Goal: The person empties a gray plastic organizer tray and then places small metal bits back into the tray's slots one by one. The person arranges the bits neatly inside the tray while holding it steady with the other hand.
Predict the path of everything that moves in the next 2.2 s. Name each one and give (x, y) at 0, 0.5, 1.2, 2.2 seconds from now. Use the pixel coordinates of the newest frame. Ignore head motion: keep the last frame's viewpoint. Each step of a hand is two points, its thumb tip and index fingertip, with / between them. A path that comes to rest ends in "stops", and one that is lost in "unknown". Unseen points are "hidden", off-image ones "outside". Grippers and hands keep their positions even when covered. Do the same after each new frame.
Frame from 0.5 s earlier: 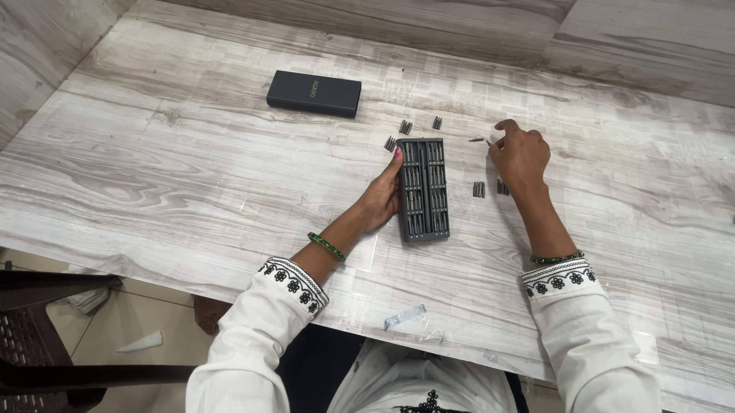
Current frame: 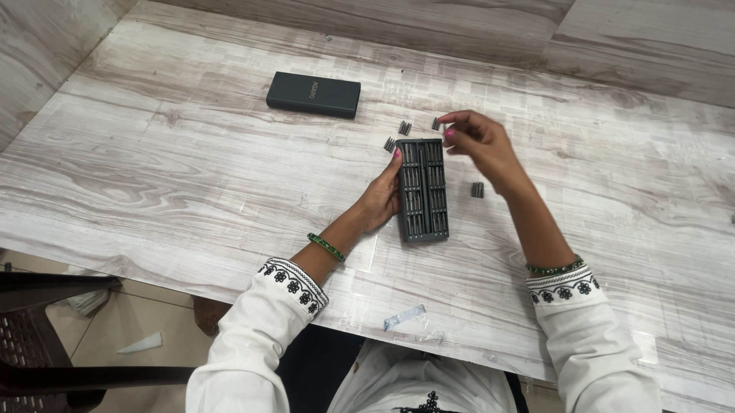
gray plastic bit organizer tray: (423, 190) (423, 191) (423, 192) (409, 170)
small metal screwdriver bit: (443, 130) (414, 148) (414, 149) hidden
left hand: (397, 154)/(424, 169) (395, 154)/(423, 168) (396, 154)/(425, 167) (372, 140)/(409, 144)
right hand: (447, 135)/(441, 125) (418, 155)/(416, 146) (419, 156)/(417, 146) (417, 170)/(434, 126)

